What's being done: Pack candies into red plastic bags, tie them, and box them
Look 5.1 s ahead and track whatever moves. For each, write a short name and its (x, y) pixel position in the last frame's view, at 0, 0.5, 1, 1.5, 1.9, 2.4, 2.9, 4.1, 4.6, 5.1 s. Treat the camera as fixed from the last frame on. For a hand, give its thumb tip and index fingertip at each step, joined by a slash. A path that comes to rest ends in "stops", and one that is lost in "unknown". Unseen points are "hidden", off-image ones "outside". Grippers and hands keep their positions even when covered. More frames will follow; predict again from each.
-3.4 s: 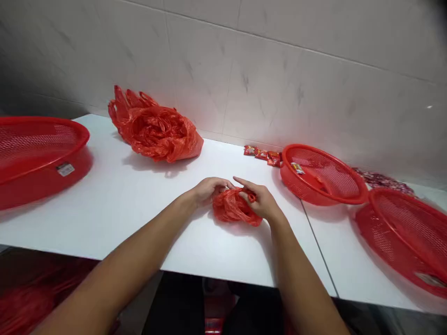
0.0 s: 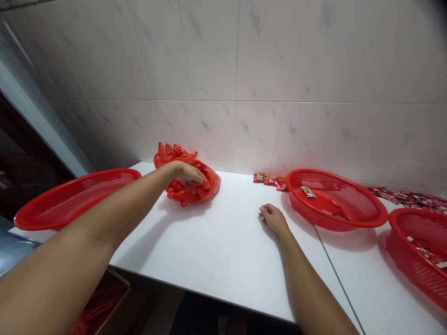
bundle of red plastic bags: (196, 184) (200, 184) (234, 199) (224, 174) (211, 172) (207, 170) (203, 168) stops
red plastic bag: hidden hidden hidden (191, 111) (238, 218) (259, 214) (246, 214) (233, 217) (244, 218) (246, 203)
left hand: (206, 168)/(203, 163) (200, 188)/(201, 186) (239, 183)/(236, 184) (171, 118)/(162, 121) (225, 189)/(218, 191) (217, 189)/(210, 180) (226, 202)/(237, 202) (235, 215)/(225, 214) (222, 222)/(228, 214) (236, 220)/(237, 202)
right hand: (261, 209)/(261, 212) (257, 211)/(258, 205) (251, 213)/(253, 205) (243, 222)/(247, 196) (251, 219)/(253, 193) (261, 205)/(261, 213) (258, 216)/(253, 207) (243, 219)/(236, 215) (257, 229)/(259, 212) (334, 213)/(320, 217)

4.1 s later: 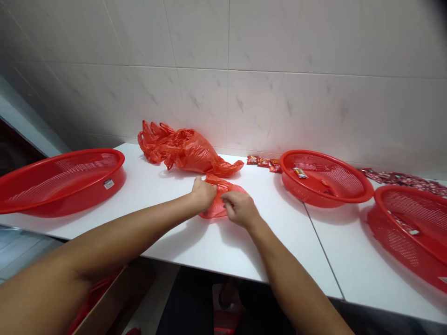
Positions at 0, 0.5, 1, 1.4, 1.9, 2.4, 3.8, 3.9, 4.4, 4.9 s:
red plastic bag: (222, 198) (234, 199) (236, 184) (243, 192) (243, 193) (244, 196) (239, 196) (240, 196) (238, 195) (234, 190)
small red plastic basket: (325, 179) (325, 179) (325, 179) (320, 172) (294, 144) (278, 128) (316, 166) (319, 167) (308, 170) (308, 170)
handful of small wrapped candies: (307, 177) (307, 177) (307, 177) (302, 171) (289, 157) (275, 158) (234, 193) stops
left hand: (225, 196)/(215, 195) (212, 203)/(218, 195) (226, 201)/(227, 183) (217, 199)/(233, 184) (216, 201)/(233, 191) (220, 206)/(234, 199) (219, 198)/(228, 180) (219, 198)/(228, 182) (216, 188)/(215, 183) (212, 180)/(213, 178)
right hand: (232, 199)/(226, 196) (247, 208)/(249, 192) (321, 189)/(308, 194) (313, 179)/(304, 183) (296, 176)/(287, 173) (285, 175)/(278, 168) (299, 182)/(296, 184) (304, 183)/(300, 185) (289, 176)/(294, 180) (270, 176)/(271, 183)

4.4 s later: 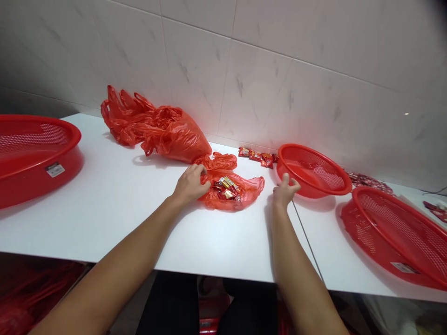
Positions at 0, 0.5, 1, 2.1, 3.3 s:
red plastic bag: (232, 192) (231, 187) (224, 192) (231, 207) (225, 205)
left hand: (208, 183)/(207, 177) (208, 174)/(207, 171) (234, 205)/(234, 170) (229, 211)/(242, 186) (229, 193)/(230, 194)
right hand: (285, 174)/(288, 178) (270, 173)/(269, 181) (243, 180)/(240, 188) (230, 201)/(231, 201) (230, 190)/(223, 191)

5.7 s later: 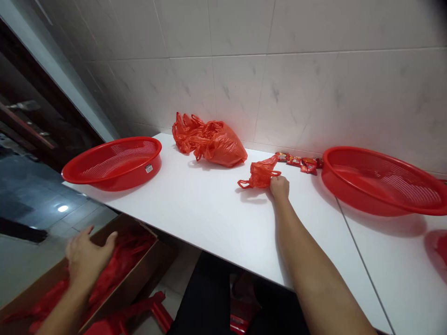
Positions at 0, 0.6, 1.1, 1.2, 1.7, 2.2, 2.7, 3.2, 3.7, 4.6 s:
red plastic bag: (261, 174) (263, 184) (263, 194) (263, 190) (259, 182) (267, 175) (274, 181) (262, 180) (264, 187) (264, 189)
left hand: (117, 229)/(109, 218) (267, 189)/(266, 191) (259, 194)/(260, 192) (260, 189)/(257, 185) (266, 189)/(274, 187) (265, 187)/(272, 186) (263, 190)/(266, 185) (251, 175)/(249, 176) (256, 187)/(263, 193) (254, 180)/(257, 177)
right hand: (274, 180)/(270, 183) (285, 184)/(282, 183) (273, 179)/(279, 189) (283, 176)/(287, 187) (286, 176)/(283, 188) (278, 177)/(271, 190) (272, 183)/(272, 209) (278, 180)/(277, 197) (267, 185)/(268, 176) (276, 188)/(269, 184)

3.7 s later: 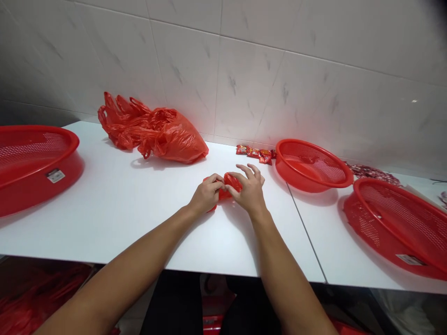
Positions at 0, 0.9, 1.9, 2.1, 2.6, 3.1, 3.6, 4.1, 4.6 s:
red plastic bag: (228, 187) (228, 188) (214, 187) (221, 187) (235, 195) (227, 195) (229, 196) (232, 201) (239, 200)
large red plastic basket: (398, 226) (398, 226) (398, 226) (398, 226) (398, 226) (398, 226) (398, 226) (398, 226) (421, 233)
left hand: (219, 188)/(226, 193) (216, 181)/(219, 177) (217, 194)/(214, 183) (218, 196)/(222, 195) (228, 211)/(232, 201) (222, 205)/(219, 188) (228, 210)/(223, 184) (223, 213)/(225, 178) (224, 213)/(227, 178)
right hand: (231, 185)/(230, 176) (239, 186)/(232, 183) (227, 186)/(223, 180) (223, 188)/(221, 191) (236, 189)/(243, 180) (231, 198)/(236, 182) unknown

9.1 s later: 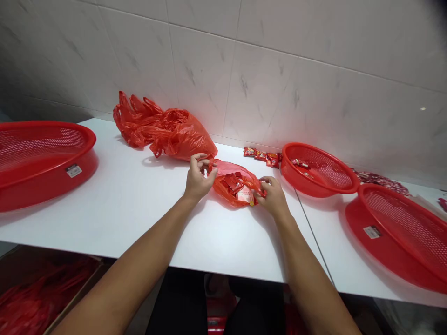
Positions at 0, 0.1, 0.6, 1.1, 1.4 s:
left hand: (217, 170)/(208, 158) (213, 167)/(204, 156) (208, 161)/(195, 148) (233, 193)/(223, 162) (236, 183)/(226, 159)
right hand: (253, 192)/(261, 195) (263, 187)/(268, 196) (299, 183)/(300, 168) (264, 199)/(269, 174) (261, 162)/(252, 165)

